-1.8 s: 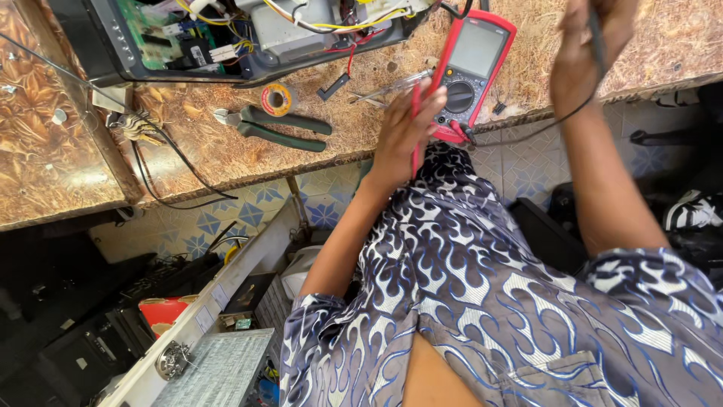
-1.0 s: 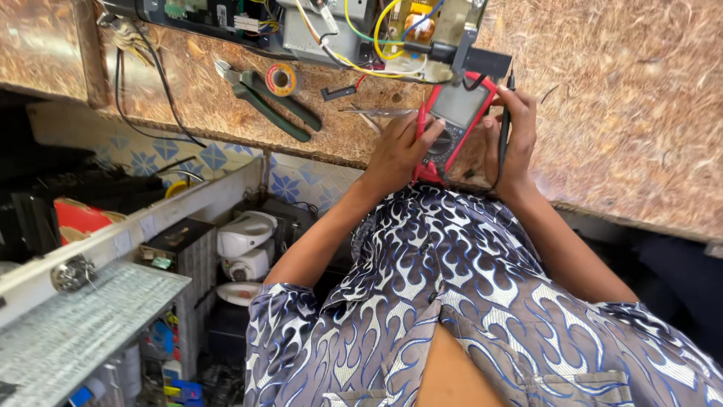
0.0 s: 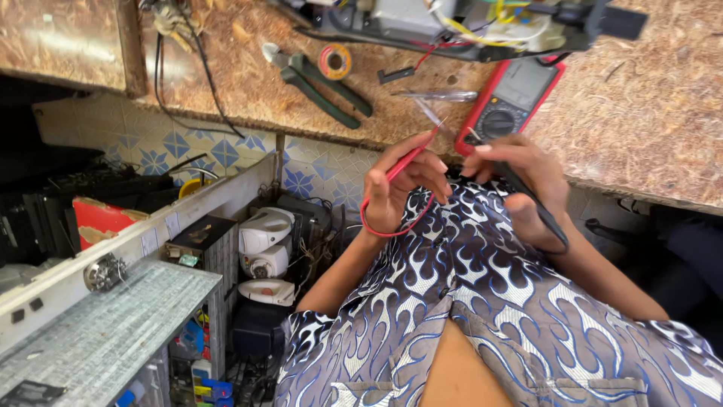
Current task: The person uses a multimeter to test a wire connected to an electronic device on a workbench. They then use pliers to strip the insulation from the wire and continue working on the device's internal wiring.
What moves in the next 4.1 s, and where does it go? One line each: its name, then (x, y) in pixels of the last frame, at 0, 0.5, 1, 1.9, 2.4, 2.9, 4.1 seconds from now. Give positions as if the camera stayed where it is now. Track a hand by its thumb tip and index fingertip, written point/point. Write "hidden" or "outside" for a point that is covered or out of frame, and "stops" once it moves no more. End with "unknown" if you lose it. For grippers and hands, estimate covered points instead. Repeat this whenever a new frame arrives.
red multimeter probe: (407, 159) (388, 169) (334, 118) (336, 57) (331, 57) (328, 53) (347, 66)
black multimeter probe: (514, 181) (459, 193) (472, 112) (480, 52) (487, 56) (486, 58) (511, 83)
left hand: (369, 176)/(429, 135) (365, 186)/(392, 152) (343, 114)/(335, 90) (356, 51)/(372, 51) (353, 49)/(371, 54) (348, 47)/(367, 54) (365, 61)/(378, 66)
right hand: (516, 209)/(482, 152) (425, 182)/(417, 164) (443, 111)/(445, 90) (454, 51)/(442, 56) (463, 60)/(456, 60) (462, 62)/(455, 59) (489, 78)/(483, 64)

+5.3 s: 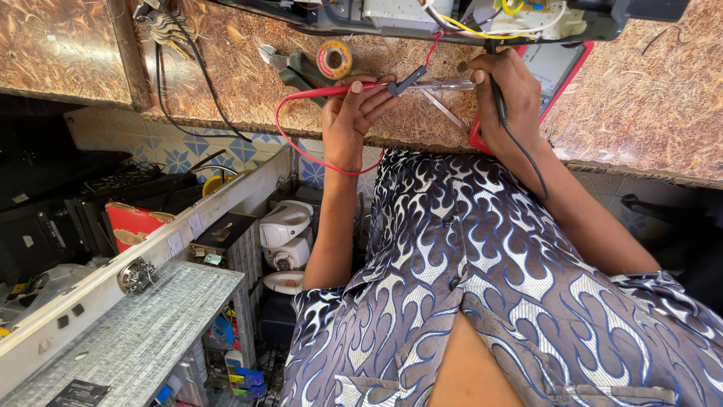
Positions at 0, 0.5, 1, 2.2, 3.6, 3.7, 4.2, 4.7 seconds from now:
red multimeter probe: (342, 89) (336, 85) (301, 60) (389, 150) (408, 159) stops
black multimeter probe: (496, 90) (491, 90) (472, 75) (421, 142) (410, 130) stops
dark plastic fuse holder with red wire: (408, 80) (406, 80) (398, 70) (388, 69) (416, 75) (417, 67) (429, 57) (434, 55)
left hand: (358, 84)/(373, 84) (355, 81)/(369, 86) (343, 70)/(361, 72) (405, 120)/(412, 97) (422, 89)/(425, 67) (421, 79)/(423, 71) (426, 56)/(434, 54) (431, 57)/(441, 52)
right hand: (481, 72)/(470, 70) (478, 71)/(465, 68) (464, 63)/(458, 63) (448, 138)/(408, 129) (432, 64)/(421, 79) (431, 62)/(420, 92) (422, 77)/(441, 75) (428, 72)/(445, 80)

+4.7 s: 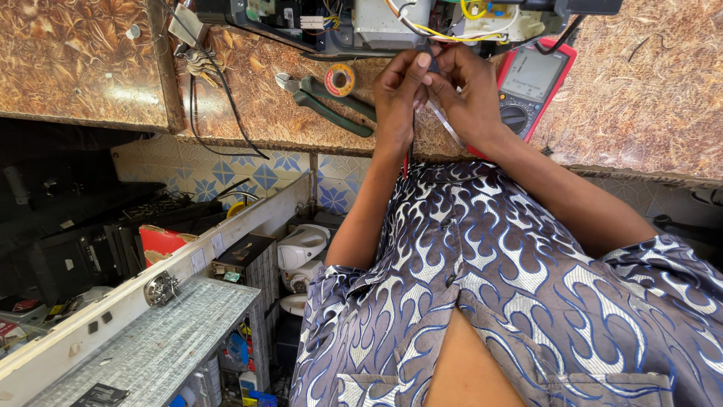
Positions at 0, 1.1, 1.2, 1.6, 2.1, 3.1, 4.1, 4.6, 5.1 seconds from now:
dark plastic fuse holder with red wire: (428, 59) (404, 72) (404, 69) (407, 67) (410, 67) (399, 67) (406, 72) stops
left hand: (424, 58)/(434, 54) (399, 77)/(405, 75) (398, 74)/(405, 78) (401, 72)/(407, 75) (405, 71)/(408, 84) (392, 77)/(384, 58) (402, 76)/(402, 71) stops
right hand: (423, 73)/(439, 78) (411, 89)/(418, 72) (417, 83)/(416, 68) (412, 88)/(416, 61) (412, 74)/(415, 63) (406, 74)/(410, 65) (416, 71)/(422, 75) (415, 74)/(423, 76) (404, 83)/(413, 64)

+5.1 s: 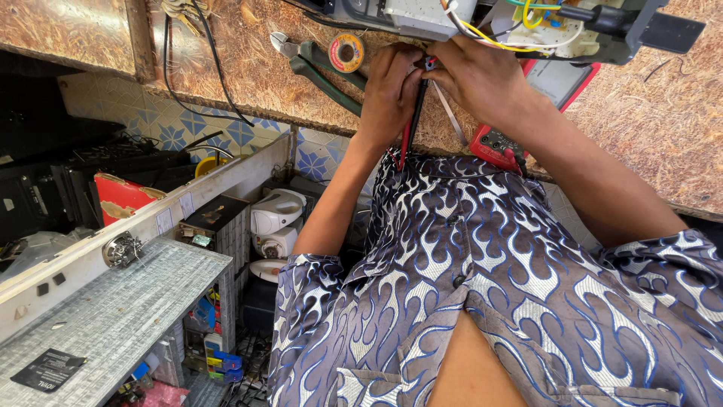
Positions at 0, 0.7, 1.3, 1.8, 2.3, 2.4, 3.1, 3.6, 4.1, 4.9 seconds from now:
dark plastic fuse holder with red wire: (427, 63) (427, 65) (427, 65) (426, 65) (431, 67) (430, 68) (437, 78) (427, 80) (420, 71) (418, 72)
green-handled cutting pliers: (316, 67) (316, 67) (316, 67) (316, 67) (316, 67) (316, 67) (311, 70) (300, 56) (378, 127) (490, 96)
left hand: (419, 69)/(421, 57) (422, 70)/(429, 56) (420, 67)/(424, 67) (421, 68)/(426, 63) (426, 74)/(431, 55) (428, 77)/(429, 57) (437, 84)/(428, 58) (438, 86)/(432, 69) (429, 82)/(431, 58) (423, 81)/(432, 60)
right hand: (422, 74)/(435, 53) (427, 74)/(441, 64) (430, 74)/(443, 66) (426, 71)/(443, 66) (426, 78)/(439, 59) (432, 75)/(440, 60) (346, 115)/(328, 112) (307, 83)/(290, 42) (373, 174)/(372, 133) (507, 119)/(499, 62)

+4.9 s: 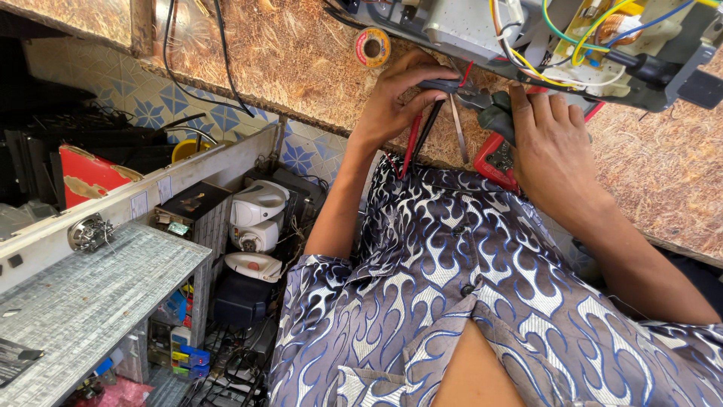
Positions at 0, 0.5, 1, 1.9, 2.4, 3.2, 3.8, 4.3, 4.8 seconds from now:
dark plastic fuse holder with red wire: (441, 85) (438, 86) (433, 83) (433, 88) (433, 86) (435, 83) (434, 81) (426, 80) (431, 73)
green-handled cutting pliers: (499, 115) (493, 113) (491, 109) (489, 110) (486, 110) (483, 111) (475, 114) (470, 118) (486, 150)
left hand: (445, 95)/(456, 75) (440, 98)/(450, 74) (432, 96)/(441, 70) (433, 91)/(425, 99) (430, 89)/(429, 91) (433, 87)/(429, 88) (433, 87)/(429, 86) (434, 85)/(430, 87) (422, 68)/(429, 63)
right hand: (517, 141)/(518, 84) (494, 144)/(505, 90) (514, 141)/(502, 96) (521, 133)/(504, 80) (523, 138)/(496, 80) (515, 135)/(498, 86) (492, 128)/(499, 86) (464, 156)/(487, 98) (487, 171)/(494, 162)

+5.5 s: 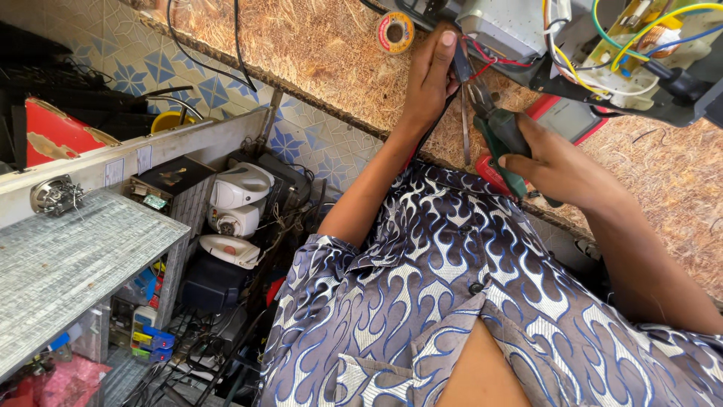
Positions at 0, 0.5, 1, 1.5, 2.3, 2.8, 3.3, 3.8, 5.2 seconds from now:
green-handled cutting pliers: (502, 132) (499, 122) (496, 115) (493, 111) (484, 109) (479, 123) (480, 116) (483, 107) (487, 107)
left hand: (451, 35)/(460, 60) (451, 33)/(466, 55) (454, 41)/(468, 56) (449, 39)/(467, 52) (443, 35)/(461, 53) (446, 30)/(456, 56) (441, 27)/(454, 51) (437, 25)/(452, 46) (448, 23)/(456, 46)
right hand: (502, 161)/(512, 154) (496, 154)/(507, 140) (495, 146)/(503, 135) (490, 141)/(494, 129) (470, 132)/(488, 110) (459, 168)/(465, 143) (472, 155)/(479, 145) (496, 141)/(504, 129) (480, 149)/(495, 138)

